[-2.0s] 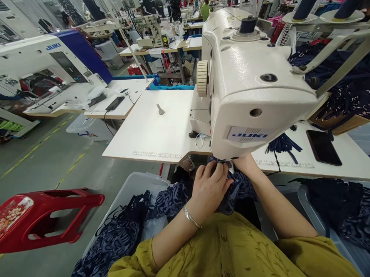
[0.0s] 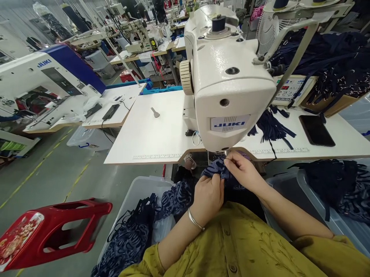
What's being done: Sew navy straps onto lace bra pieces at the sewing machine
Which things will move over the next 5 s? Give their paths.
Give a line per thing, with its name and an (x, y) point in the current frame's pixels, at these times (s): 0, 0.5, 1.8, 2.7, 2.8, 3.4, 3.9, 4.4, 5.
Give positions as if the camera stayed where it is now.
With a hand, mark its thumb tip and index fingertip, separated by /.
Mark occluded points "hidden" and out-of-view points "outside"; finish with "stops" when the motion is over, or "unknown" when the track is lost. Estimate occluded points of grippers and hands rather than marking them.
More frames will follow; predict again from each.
navy lace bra piece: (220, 172) (219, 174) (229, 179) (240, 173) (239, 173) (228, 176) stops
left hand: (221, 180)/(221, 184) (230, 191)/(224, 187) (224, 171)/(226, 157) (231, 182)/(227, 160) (227, 183)/(227, 161) (213, 175)/(224, 165) (213, 174)/(222, 164) (210, 173)/(221, 162) (210, 172)/(221, 161)
right hand: (225, 160)/(229, 167) (219, 163)/(218, 158) (227, 153)/(228, 153) (272, 162)/(272, 167) (272, 161)/(274, 168) (228, 158)/(225, 151) (230, 158)/(222, 151) (227, 154)/(216, 148) (226, 152)/(220, 156)

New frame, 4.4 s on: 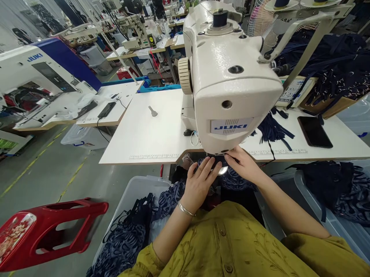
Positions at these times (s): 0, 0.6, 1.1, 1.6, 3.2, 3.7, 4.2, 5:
navy lace bra piece: (228, 177) (228, 177) (227, 179) (227, 179) (213, 190) (219, 202) (212, 192) (216, 189)
left hand: (209, 174)/(221, 164) (209, 173)/(220, 162) (210, 173)/(220, 163) (208, 174)/(218, 162) (150, 199)/(146, 208) (73, 211)/(81, 226) (116, 179)/(107, 178) (211, 178)/(214, 178)
right hand: (226, 156)/(216, 150) (226, 154)/(219, 157) (225, 155)/(219, 156) (226, 154)/(221, 159) unknown

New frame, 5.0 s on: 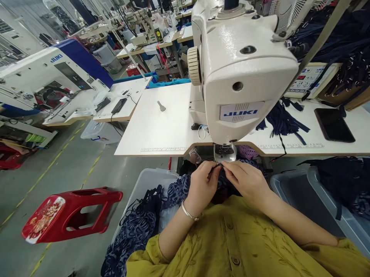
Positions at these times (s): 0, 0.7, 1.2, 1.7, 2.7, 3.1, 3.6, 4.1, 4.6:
navy lace bra piece: (223, 178) (228, 180) (231, 176) (223, 179) (228, 174) (229, 174) (230, 171) (226, 166) (235, 167)
left hand: (218, 168)/(221, 168) (222, 174)/(224, 168) (227, 176)/(229, 169) (218, 171)/(220, 168) (231, 181)/(232, 180) (232, 183)/(232, 179) (234, 185)/(233, 182) (222, 159)/(226, 154) (227, 168)/(234, 160)
right hand: (227, 169)/(221, 165) (231, 170)/(220, 159) (239, 161)/(234, 159) (235, 178)/(229, 178) (234, 179)/(232, 173) (238, 182)/(236, 186) (238, 179)/(237, 180) (230, 153)/(229, 151) (233, 142)/(232, 143)

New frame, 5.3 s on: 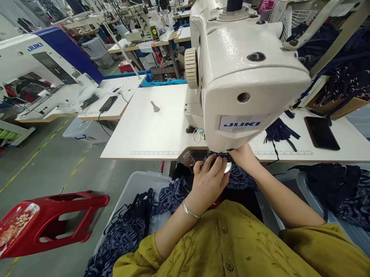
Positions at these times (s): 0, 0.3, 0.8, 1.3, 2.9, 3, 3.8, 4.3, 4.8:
navy lace bra piece: (232, 177) (233, 177) (235, 176) (237, 176) (205, 182) (207, 183) (236, 184) (219, 188) (230, 181)
left hand: (226, 172)/(227, 160) (226, 172)/(228, 159) (226, 171)/(226, 159) (225, 171)/(226, 158) (175, 206)/(171, 201) (182, 196)/(180, 191) (208, 168)/(218, 172) (214, 181)/(216, 198) (223, 174)/(222, 183)
right hand: (226, 144)/(224, 146) (226, 143)/(223, 143) (224, 142)/(220, 139) (225, 141)/(219, 140) (235, 178)/(236, 175) (236, 180)/(237, 176) (256, 193)/(255, 195) (221, 199)/(214, 186) (231, 166)/(238, 172)

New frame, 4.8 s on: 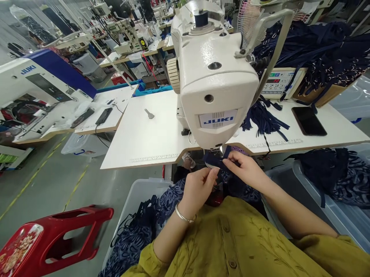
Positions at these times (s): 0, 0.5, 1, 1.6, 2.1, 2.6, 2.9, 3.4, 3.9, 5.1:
navy lace bra piece: (224, 175) (226, 177) (227, 177) (226, 178) (226, 177) (228, 177) (233, 174) (209, 175) (228, 181) (226, 178)
left hand: (217, 169)/(217, 178) (214, 173)/(221, 160) (215, 171)/(217, 157) (214, 172)/(218, 157) (214, 171)/(215, 158) (214, 170)/(216, 158) (216, 169)/(217, 157) (167, 166)/(167, 168) (214, 174)/(223, 161) (206, 168)/(216, 156)
right hand: (224, 161)/(231, 166) (229, 154)/(223, 146) (222, 149)/(213, 145) (222, 149)/(214, 148) (222, 150)/(214, 149) (225, 153)/(223, 151) (235, 162)/(233, 163) (223, 158)/(225, 162) (221, 151)/(222, 151) (222, 147)/(223, 147)

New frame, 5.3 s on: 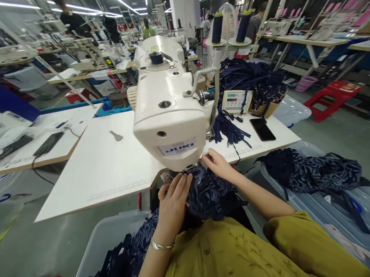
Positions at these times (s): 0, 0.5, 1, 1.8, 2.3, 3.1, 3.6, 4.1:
short navy strap: hidden (241, 135) (251, 148) (206, 162) (204, 167) (215, 164) (204, 166) (201, 165)
left hand: (179, 192)/(192, 174) (177, 196)/(193, 176) (184, 195)/(190, 191) (195, 192)/(200, 186) (193, 192)/(198, 186) (193, 193)/(200, 187) (195, 195)/(202, 188) (196, 198)/(203, 187)
right hand: (203, 157)/(204, 160) (242, 133)/(242, 135) (253, 156)/(251, 156) (201, 164)/(200, 164) (207, 164)/(206, 169) (212, 161)/(210, 167) (198, 170)/(204, 173) (198, 168)/(198, 164)

